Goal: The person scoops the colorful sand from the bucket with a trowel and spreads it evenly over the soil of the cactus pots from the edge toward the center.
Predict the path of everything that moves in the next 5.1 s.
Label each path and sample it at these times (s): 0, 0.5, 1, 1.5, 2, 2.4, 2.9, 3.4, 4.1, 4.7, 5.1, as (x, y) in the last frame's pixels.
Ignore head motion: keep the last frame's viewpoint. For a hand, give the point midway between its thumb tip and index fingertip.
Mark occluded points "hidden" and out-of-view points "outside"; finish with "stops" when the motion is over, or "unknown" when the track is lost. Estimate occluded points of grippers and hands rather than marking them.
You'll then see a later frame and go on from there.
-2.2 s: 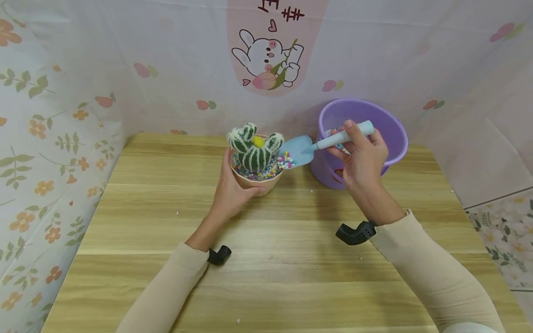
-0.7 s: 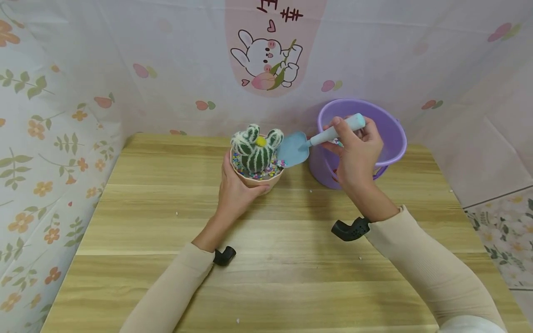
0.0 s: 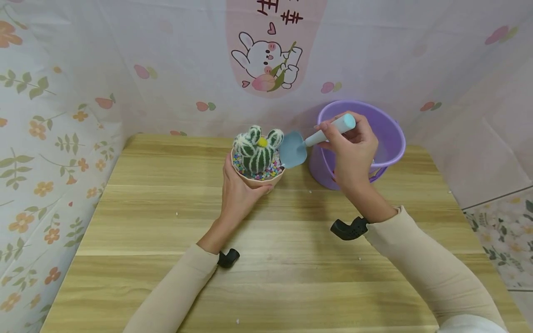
light blue trowel: (310, 141) (318, 133) (361, 109) (371, 112) (367, 112) (370, 111) (365, 112) (361, 116) (354, 126) (357, 130) (358, 133)
right hand: (332, 120) (343, 110) (398, 79) (402, 83) (394, 84) (388, 86) (378, 92) (373, 99) (368, 105) stops

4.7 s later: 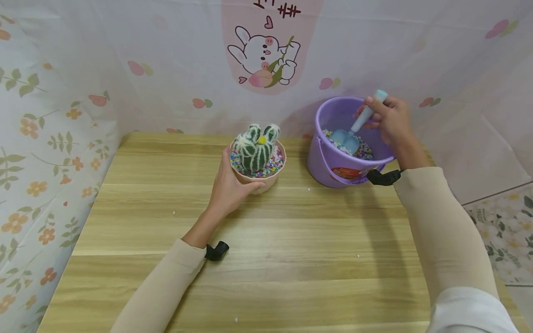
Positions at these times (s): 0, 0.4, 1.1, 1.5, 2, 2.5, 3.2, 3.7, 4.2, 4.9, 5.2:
light blue trowel: (356, 127) (357, 129) (359, 126) (360, 123) (365, 118) (372, 115) (369, 117) (358, 123) (347, 133) (334, 139) (329, 138)
right hand: (369, 100) (370, 100) (378, 98) (382, 96) (394, 93) (412, 90) (413, 94) (403, 102) (392, 113) (376, 118) (371, 116)

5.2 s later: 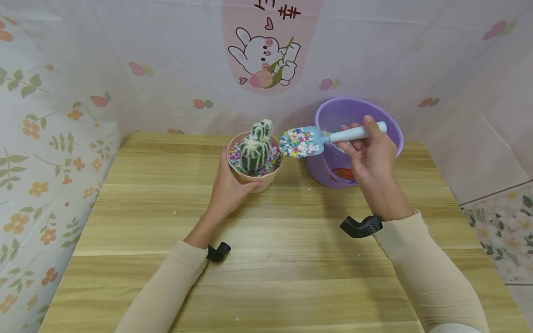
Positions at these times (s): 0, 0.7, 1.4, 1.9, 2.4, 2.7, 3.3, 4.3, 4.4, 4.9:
light blue trowel: (329, 138) (325, 136) (320, 136) (320, 136) stops
right hand: (370, 116) (362, 113) (356, 111) (355, 110) (353, 109) (351, 108) (348, 107) stops

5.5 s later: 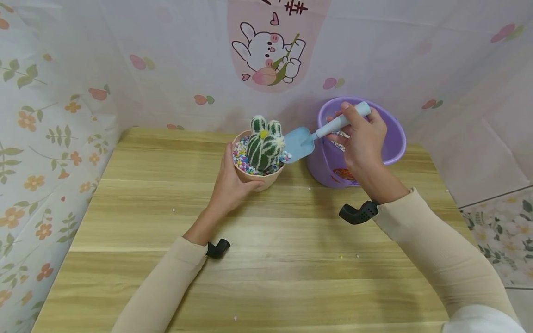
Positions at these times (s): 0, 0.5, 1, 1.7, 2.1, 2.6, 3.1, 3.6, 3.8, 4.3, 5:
light blue trowel: (319, 133) (319, 134) (318, 131) (335, 118) (356, 111) (379, 106) (386, 112) (390, 113) (389, 115) (386, 121) (377, 125)
right hand: (349, 105) (348, 105) (346, 101) (369, 87) (396, 78) (421, 75) (418, 83) (409, 83) (406, 85) (396, 91) (387, 102)

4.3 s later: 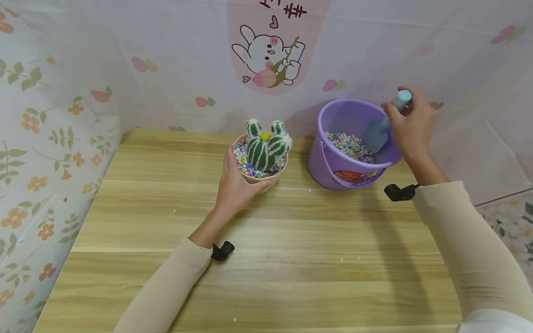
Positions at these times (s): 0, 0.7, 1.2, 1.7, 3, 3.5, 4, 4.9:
light blue trowel: (386, 122) (376, 126) (371, 130) (370, 132) (374, 119) (364, 125) (349, 132) (331, 137)
right hand: (396, 93) (387, 103) (385, 107) (391, 104) (414, 96) (406, 102) (391, 108) (366, 112)

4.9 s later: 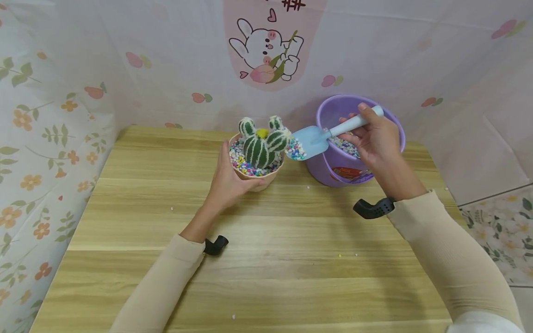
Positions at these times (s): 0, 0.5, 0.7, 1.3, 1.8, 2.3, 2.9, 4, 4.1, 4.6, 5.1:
light blue trowel: (331, 133) (325, 134) (324, 134) (319, 133) (318, 132) (322, 127) (342, 115) (383, 112) (384, 114) (382, 120) (373, 121)
potted cactus: (257, 156) (257, 155) (257, 156) (257, 155) (257, 155) (257, 156) (258, 156) (257, 155) (257, 155) (260, 148) (263, 141)
left hand: (248, 158) (250, 158) (250, 159) (251, 159) (251, 160) (250, 159) (252, 160) (252, 164) (252, 164) (254, 156) (259, 149)
right hand: (365, 107) (356, 107) (354, 106) (346, 105) (341, 100) (350, 94) (380, 81) (429, 84) (429, 87) (423, 92) (405, 92)

